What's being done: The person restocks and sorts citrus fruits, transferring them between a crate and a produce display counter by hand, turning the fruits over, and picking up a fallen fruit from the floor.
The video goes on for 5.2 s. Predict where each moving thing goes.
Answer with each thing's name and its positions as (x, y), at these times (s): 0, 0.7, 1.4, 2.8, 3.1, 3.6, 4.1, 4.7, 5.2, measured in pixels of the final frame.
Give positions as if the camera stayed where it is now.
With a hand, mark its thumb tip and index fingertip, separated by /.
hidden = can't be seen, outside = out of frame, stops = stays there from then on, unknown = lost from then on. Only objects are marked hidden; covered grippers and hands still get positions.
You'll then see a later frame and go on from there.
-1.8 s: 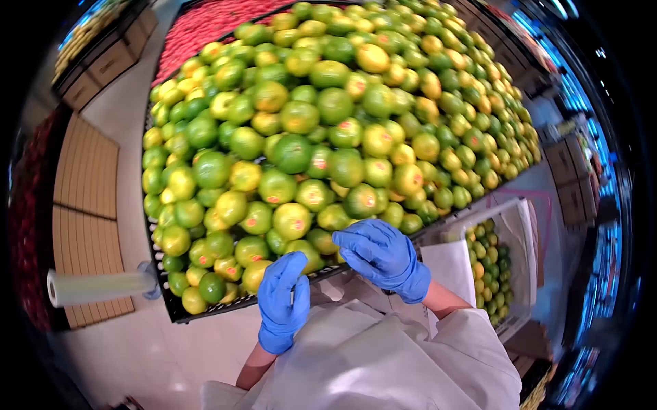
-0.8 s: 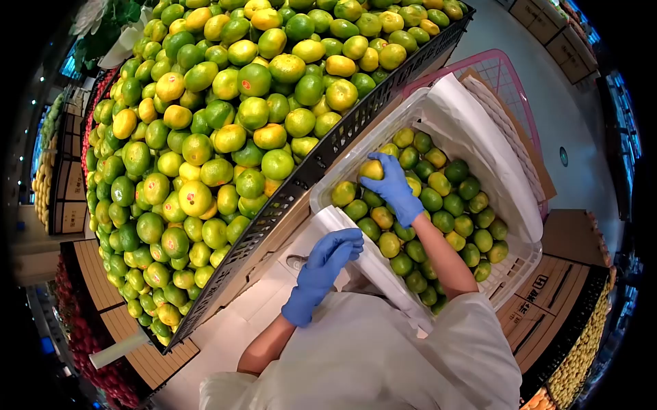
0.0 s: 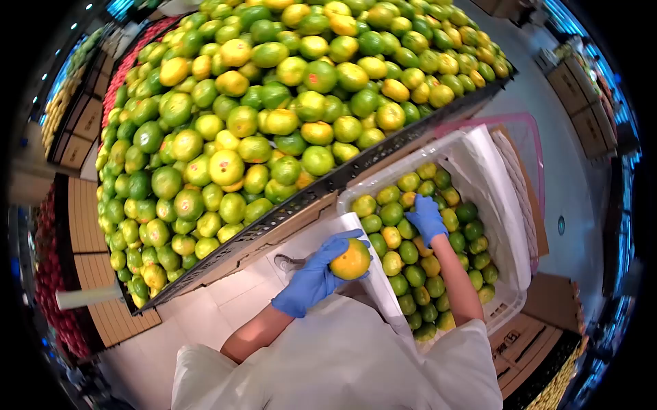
yellow-orange citrus fruit: (350, 259) (176, 283) (121, 297) (86, 190) (97, 184) hidden hidden hidden hidden
yellow-green citrus fruit: hidden (233, 207) (138, 230) (157, 242) stops
green citrus fruit: hidden hidden hidden hidden hidden hidden hidden (396, 214) (345, 289)
left hand: (342, 242)/(359, 234) (164, 272)/(186, 255) (119, 294)/(125, 277) (90, 188)/(87, 182) (103, 184)/(95, 174) (59, 199)/(60, 190) (279, 264)/(295, 244) (355, 268)/(361, 253) (338, 269)/(358, 262)
right hand: (407, 213)/(416, 202) (183, 181)/(184, 203) (127, 248)/(109, 239) (123, 234)/(115, 225) (124, 234)/(116, 225) (131, 247)/(122, 235) (399, 280)/(400, 272) (387, 226)/(397, 200) (373, 221)/(379, 204)

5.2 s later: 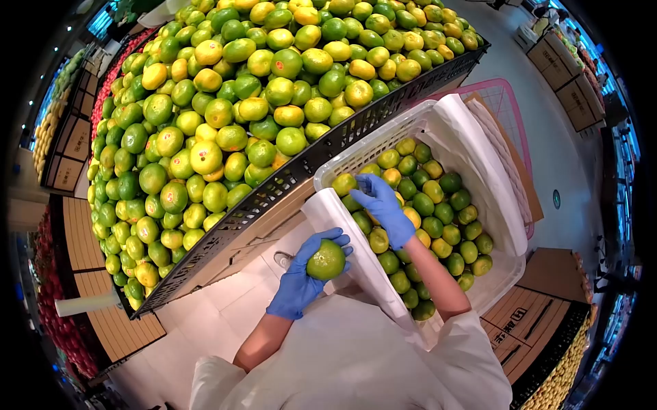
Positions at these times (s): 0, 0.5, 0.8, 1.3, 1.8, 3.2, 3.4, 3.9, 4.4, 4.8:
green citrus fruit: (325, 260) (274, 274) (254, 275) (143, 273) (123, 224) (360, 373) (411, 385) (452, 329) (462, 303) (463, 306)
yellow citrus fruit with green patches: (370, 172) (354, 182) (344, 215) (176, 258) hidden (455, 304) (455, 304) (455, 304) (456, 297) (459, 305)
left hand: (315, 239)/(337, 233) (255, 259)/(276, 245) (235, 264)/(258, 249) (127, 264)/(146, 248) (114, 222)/(123, 204) (373, 366)/(370, 368) (422, 379)/(419, 379) (458, 322)/(455, 321) (467, 297)/(464, 297) (467, 301)/(464, 300)
right hand: (351, 195)/(357, 180) (347, 190)/(361, 168) (348, 231)/(364, 187) (171, 189)/(177, 186) (128, 174)/(128, 180) (391, 398)/(387, 392) (398, 388)/(394, 383) (434, 334)/(430, 336) (457, 294)/(463, 300) (465, 303)/(465, 303)

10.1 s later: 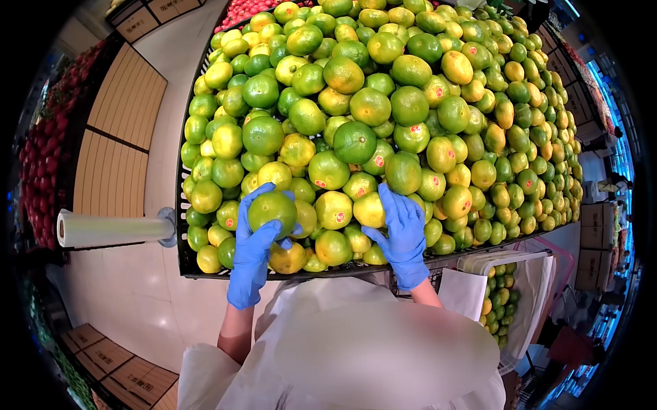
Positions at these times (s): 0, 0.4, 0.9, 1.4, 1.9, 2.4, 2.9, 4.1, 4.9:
green citrus fruit: (272, 214) (265, 217) (270, 191) (225, 57) (244, 66) hidden hidden hidden hidden
green citrus fruit: hidden hidden hidden hidden hidden hidden hidden (509, 303) (492, 313)
left hand: (279, 221)/(269, 187) (273, 227)/(258, 190) (300, 210)/(251, 165) (242, 61)/(216, 45) (254, 76)/(249, 51) (253, 20)/(265, 19) (491, 288)/(502, 271) (517, 291)/(513, 293) (510, 291)/(499, 300)
right hand: (367, 229)/(383, 189) (374, 231)/(390, 199) (378, 227)/(395, 198) (357, 204)/(366, 173) (376, 190)/(381, 166) (385, 218)/(392, 196) (502, 299)/(509, 293) (526, 298)/(529, 282) (510, 301)/(516, 288)

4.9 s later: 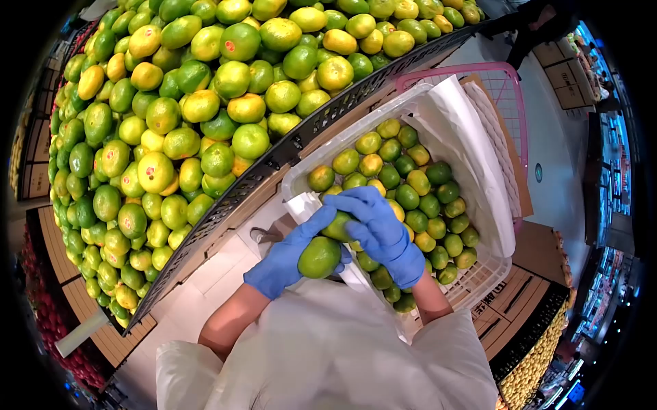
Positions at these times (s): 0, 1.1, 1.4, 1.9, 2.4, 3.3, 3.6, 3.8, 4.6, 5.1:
green citrus fruit: (319, 257) (147, 298) (125, 292) (118, 276) (136, 256) (81, 273) (82, 293) (79, 289) (44, 236) (56, 183)
green citrus fruit: (339, 224) (143, 266) (121, 261) (109, 240) (120, 206) (48, 130) (53, 129) (57, 129) hidden hidden
yellow citrus fruit: hidden (296, 167) (138, 154) (139, 142) stops
left hand: (327, 207)/(347, 220) (121, 257)/(155, 247) (103, 253)/(128, 245) (93, 240)/(116, 223) (113, 212)/(148, 218) (72, 275)/(84, 248) (77, 300)/(77, 275) (75, 292)/(71, 272) (58, 267)/(63, 245) (68, 271)/(71, 253)
right hand: (345, 221)/(341, 193) (263, 201)/(275, 138) (120, 186)/(103, 145) (102, 190)/(84, 135) (133, 234)/(108, 201) (52, 145)/(44, 125) (60, 136)/(48, 131) (63, 134)/(52, 131) (51, 241)/(40, 237) (60, 186)/(53, 185)

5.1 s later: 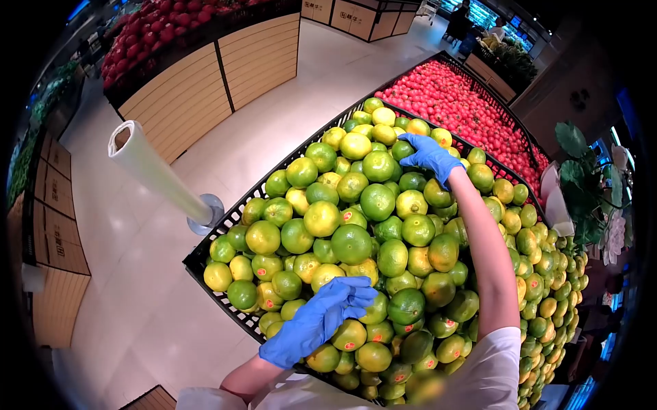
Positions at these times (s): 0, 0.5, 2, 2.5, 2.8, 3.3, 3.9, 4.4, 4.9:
left hand: (342, 284)/(365, 281) (341, 287)/(363, 287) outside outside outside outside outside outside outside
right hand: (401, 165)/(398, 137) (401, 164)/(398, 134) outside outside outside outside outside outside outside

